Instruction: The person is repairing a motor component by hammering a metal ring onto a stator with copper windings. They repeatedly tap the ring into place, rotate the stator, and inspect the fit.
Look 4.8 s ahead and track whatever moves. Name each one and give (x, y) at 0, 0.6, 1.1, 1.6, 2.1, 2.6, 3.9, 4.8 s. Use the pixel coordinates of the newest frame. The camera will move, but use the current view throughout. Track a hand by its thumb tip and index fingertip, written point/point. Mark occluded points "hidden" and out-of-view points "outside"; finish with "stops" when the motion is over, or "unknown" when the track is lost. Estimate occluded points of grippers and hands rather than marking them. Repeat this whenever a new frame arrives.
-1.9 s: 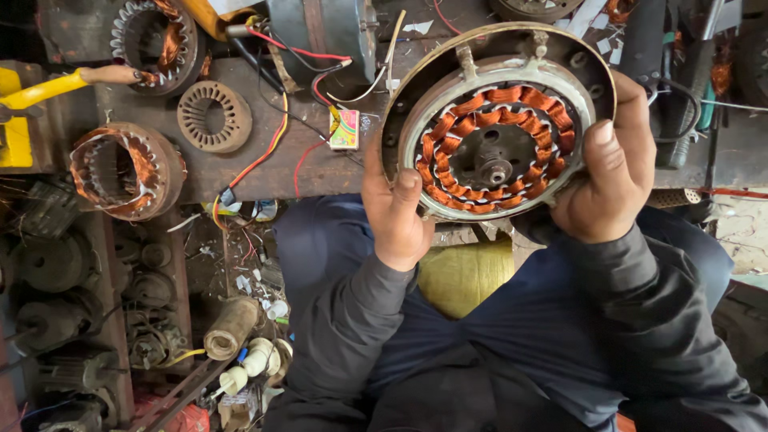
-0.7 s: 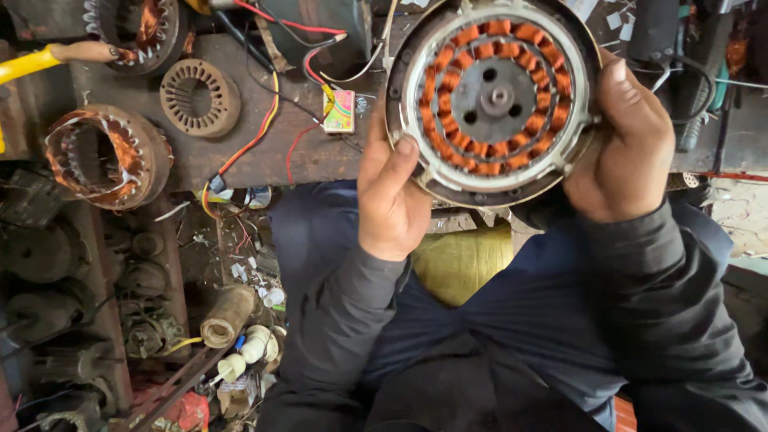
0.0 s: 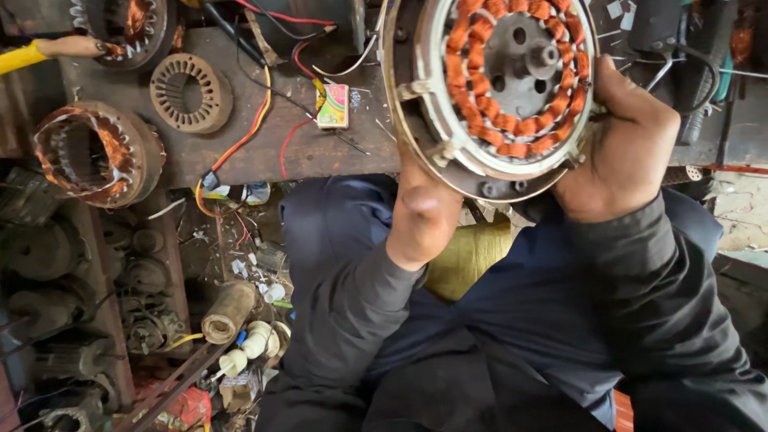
copper-wound fan stator in cream housing: (506, 70) (514, 71) (513, 131) (524, 101) (535, 79) (546, 83) (539, 103) (556, 121)
silver metal ring with lugs: (509, 72) (517, 73) (513, 141) (524, 110) (537, 83) (546, 89) (538, 110) (557, 140)
left hand: (417, 197)/(417, 96) (456, 151)/(393, 100) (423, 137)/(422, 86) (445, 103)/(440, 76) (512, 92)/(497, 34) (541, 99)/(522, 28) (488, 108)/(474, 48) (541, 136)/(520, 100)
right hand: (606, 54)/(557, 25) (615, 99)/(582, 68) (618, 104)/(571, 47) (639, 80)/(619, 49) (595, 70)/(609, 38) (572, 103)/(599, 40) (610, 102)/(617, 52) (574, 125)/(607, 93)

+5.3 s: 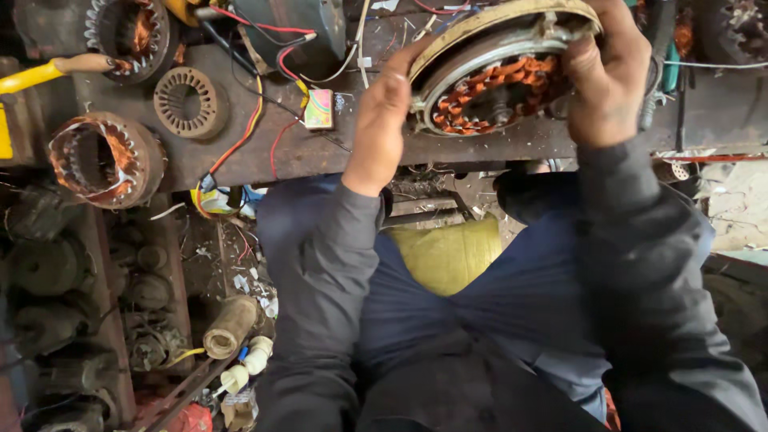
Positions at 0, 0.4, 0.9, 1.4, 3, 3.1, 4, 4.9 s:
copper-wound fan stator in cream housing: (502, 74) (524, 108) (464, 176) (473, 167) (422, 107) (383, 120) (432, 113) (451, 86)
silver metal ring with lugs: (502, 82) (530, 110) (465, 183) (475, 169) (420, 110) (382, 122) (432, 113) (452, 87)
left hand: (403, 73)/(430, 42) (427, 119)/(428, 63) (440, 170)/(446, 134) (451, 181)/(458, 142) (464, 131)/(469, 104) (484, 130)/(491, 105) (417, 112)/(432, 89) (380, 81)/(375, 38)
right hand: (576, 47)/(565, 20) (653, 52)/(585, 53) (586, 102)/(547, 130) (561, 80)/(535, 123) (531, 85)/(484, 102) (473, 95)/(428, 116) (493, 128)/(496, 115) (659, 66)/(700, 43)

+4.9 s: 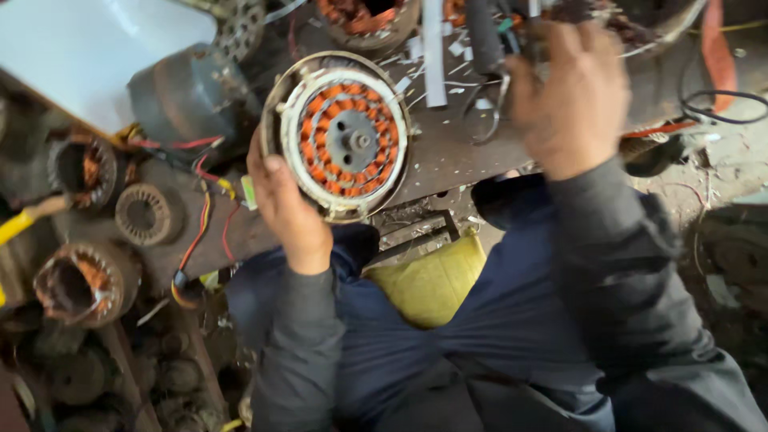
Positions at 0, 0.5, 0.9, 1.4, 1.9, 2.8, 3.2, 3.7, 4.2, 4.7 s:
copper-wound fan stator in cream housing: (344, 138) (340, 142) (341, 144) (341, 152) (345, 152) (416, 160) (411, 178) (404, 173) (357, 149) (364, 137)
silver metal ring with lugs: (346, 138) (342, 145) (343, 146) (345, 154) (351, 153) (445, 147) (427, 175) (416, 171) (364, 150) (369, 137)
left hand: (272, 159)/(266, 120) (268, 168)/(286, 141) (279, 172)/(293, 147) (281, 184)/(305, 158) (294, 209)/(323, 157) (376, 179)/(371, 154) (369, 183)/(368, 189) (372, 175)/(368, 171) (326, 140)/(320, 116) (326, 146)/(314, 123)
right hand: (518, 64)/(543, 35) (514, 75)/(556, 38) (521, 74)/(552, 37) (346, 178)/(355, 84) (354, 225)/(353, 103) (475, 153)/(436, 99) (439, 175)/(417, 122) (427, 167)/(419, 115) (374, 155)/(375, 104) (480, 67)/(504, 14)

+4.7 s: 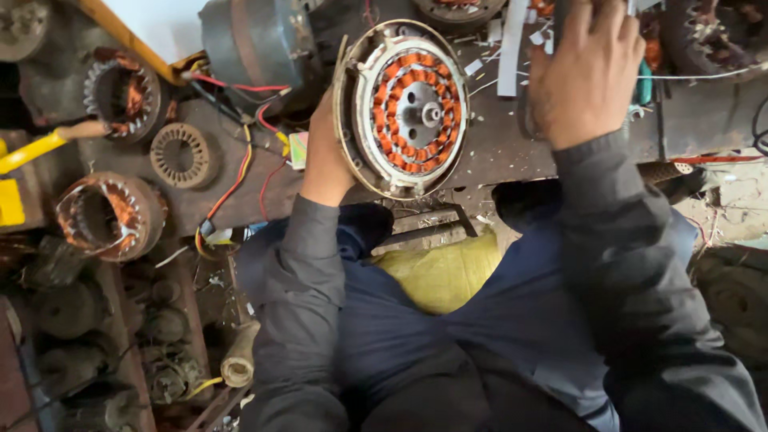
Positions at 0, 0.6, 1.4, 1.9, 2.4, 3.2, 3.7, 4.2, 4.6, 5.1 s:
copper-wound fan stator in cream housing: (408, 110) (386, 103) (389, 96) (378, 85) (385, 91) (392, 88) (401, 102) (397, 87) stops
silver metal ring with lugs: (413, 112) (389, 103) (392, 95) (380, 85) (387, 91) (392, 88) (401, 102) (397, 87) stops
large black scissors: (559, 58) (544, 106) (470, 237) (460, 219) (470, 221) (454, 233) (491, 251) (471, 236) (495, 225) (478, 222)
left hand: (368, 114)/(360, 87) (331, 107)/(316, 64) (346, 91)/(351, 77) (334, 80)/(331, 77) (334, 84)/(343, 72) (325, 88)/(340, 76) (333, 94)/(340, 70) (330, 87)/(336, 62) (326, 88)/(332, 63) (334, 88)/(331, 57)
right hand: (542, 57)/(582, 4) (516, 117)/(546, 46) (449, 256)/(437, 192) (445, 234)/(440, 176) (455, 247)/(431, 180) (436, 247)/(422, 191) (470, 263)/(458, 205) (451, 244)/(448, 191) (475, 237)/(473, 181) (460, 226)/(468, 178)

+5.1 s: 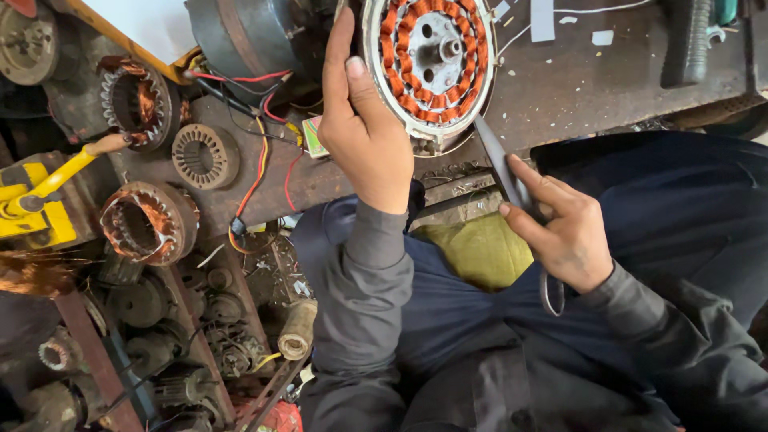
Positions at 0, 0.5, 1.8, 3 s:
copper-wound fan stator in cream housing: (432, 54) (433, 82) (442, 73) (433, 73)
silver metal ring with lugs: (432, 54) (435, 83) (444, 73) (439, 73)
large black scissors: (526, 206) (533, 183) (509, 187) outside
left hand: (353, 64)/(348, 26) (382, 50)/(356, 61) (389, 58)/(364, 40) (389, 76)/(361, 48)
right hand: (505, 212)/(514, 157) (510, 189)/(526, 133) (495, 184)/(509, 138) outside

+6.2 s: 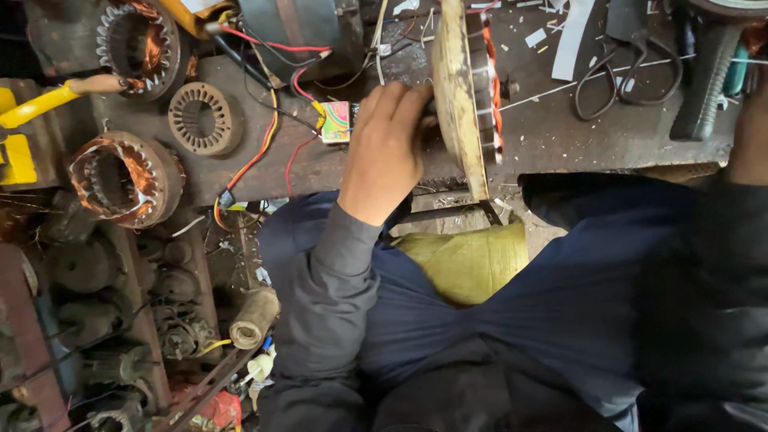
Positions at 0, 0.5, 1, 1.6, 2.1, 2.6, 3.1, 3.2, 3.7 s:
copper-wound fan stator in cream housing: (468, 90) (504, 87) (537, 116) (494, 73) (494, 79) (489, 90) (490, 93) stops
left hand: (423, 123)/(429, 88) (444, 125)/(455, 83) (497, 144)/(506, 112) (456, 110)/(436, 85) (451, 109)/(449, 96) (445, 120)/(451, 72) (444, 123)/(448, 81) stops

